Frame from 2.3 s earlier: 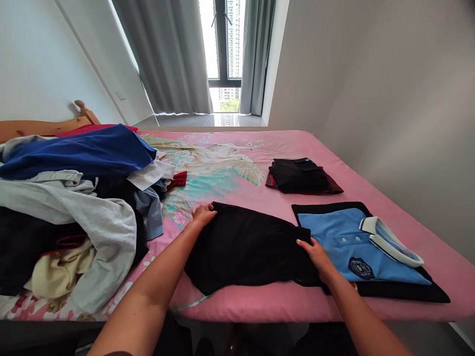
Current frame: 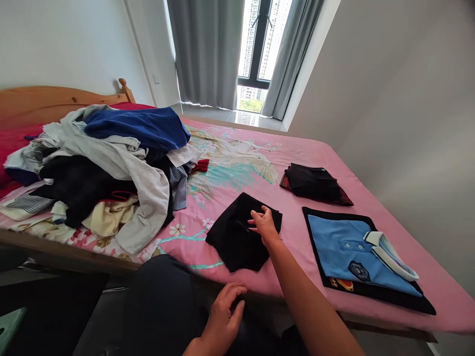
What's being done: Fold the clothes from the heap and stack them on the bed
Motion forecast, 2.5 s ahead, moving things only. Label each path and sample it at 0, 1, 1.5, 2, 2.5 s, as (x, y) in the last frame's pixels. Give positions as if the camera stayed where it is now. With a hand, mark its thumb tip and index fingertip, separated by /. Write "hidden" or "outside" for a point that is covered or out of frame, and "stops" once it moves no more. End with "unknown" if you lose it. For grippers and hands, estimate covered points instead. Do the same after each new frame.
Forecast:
left hand: (242, 301)/(249, 293) (230, 219)/(234, 204) (223, 204)/(221, 200) (208, 188)/(207, 184) (266, 221)/(271, 216)
right hand: (253, 209)/(262, 204) (274, 243)/(273, 241) (264, 240)/(268, 241) (264, 241)/(268, 243) (257, 251)/(263, 255)

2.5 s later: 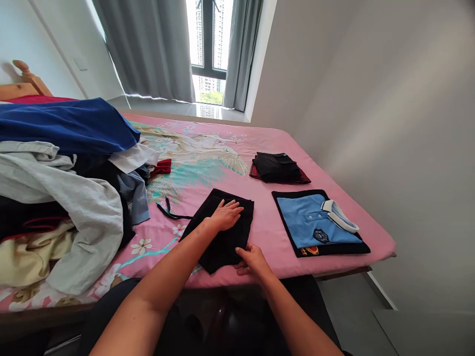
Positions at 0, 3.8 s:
black shorts: (221, 231) (279, 155)
left hand: (240, 216)/(244, 210) (231, 226)/(234, 218)
right hand: (235, 248)/(241, 250) (285, 164)/(285, 165)

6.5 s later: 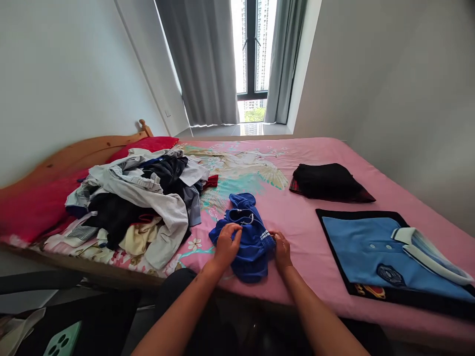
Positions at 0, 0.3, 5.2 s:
blue shorts with white stripes: (247, 238) (244, 239) (294, 298)
left hand: (240, 232)/(242, 229) (241, 217)/(243, 208) outside
right hand: (276, 235)/(267, 233) (260, 257)/(259, 257) unknown

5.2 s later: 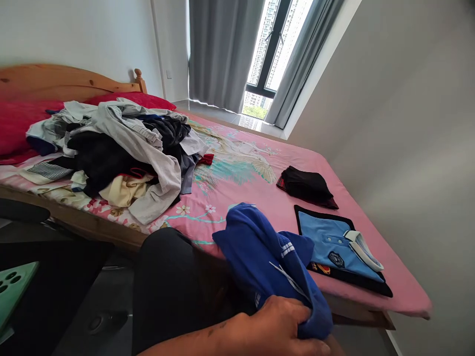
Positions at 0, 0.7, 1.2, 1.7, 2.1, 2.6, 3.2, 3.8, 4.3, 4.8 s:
blue shorts with white stripes: (267, 262) (259, 261) (252, 228) (254, 234) (255, 234) (284, 212) (292, 162) (246, 217) stops
left hand: (328, 355)/(315, 347) (291, 270)/(299, 283) (218, 226)/(225, 219) (227, 257)/(225, 253) (234, 269)/(232, 265) (225, 167)/(237, 153) (254, 99)/(256, 100) (214, 245)/(220, 232) (209, 248)/(215, 235) (206, 251)/(223, 236)

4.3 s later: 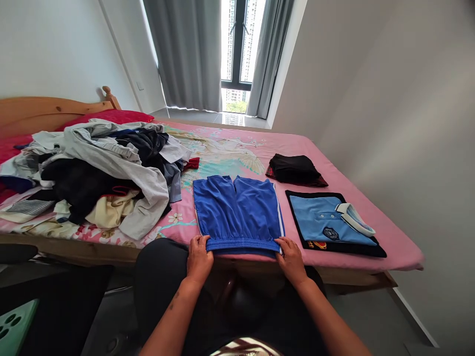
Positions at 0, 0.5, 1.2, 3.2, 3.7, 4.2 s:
blue shorts with white stripes: (237, 213) (238, 213) (239, 217) (228, 232) (235, 170) (238, 215)
left hand: (205, 250)/(210, 236) (202, 254)/(217, 236) (196, 256)/(207, 244) unknown
right hand: (280, 250)/(275, 239) (284, 259)/(276, 244) (289, 255)/(283, 247) (298, 145)/(305, 153) (288, 188)/(287, 182) (292, 254)/(290, 243)

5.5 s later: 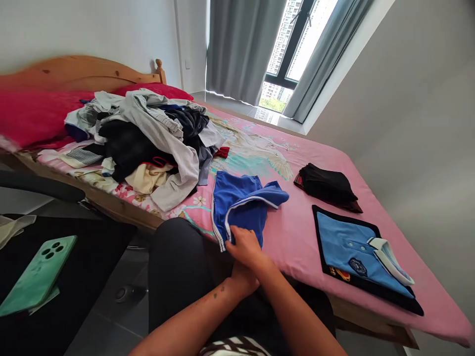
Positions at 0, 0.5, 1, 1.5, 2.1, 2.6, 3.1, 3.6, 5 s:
blue shorts with white stripes: (243, 207) (241, 207) (240, 208) (241, 208) (240, 207) (241, 210) (242, 210) (242, 209) (395, 201)
right hand: (233, 239)/(234, 231) (236, 250)/(231, 234) (234, 247)/(226, 233) (235, 248)/(226, 234) (244, 252)/(231, 237) (259, 261)/(259, 237) (256, 262)/(257, 241) (232, 257)/(232, 238) unknown

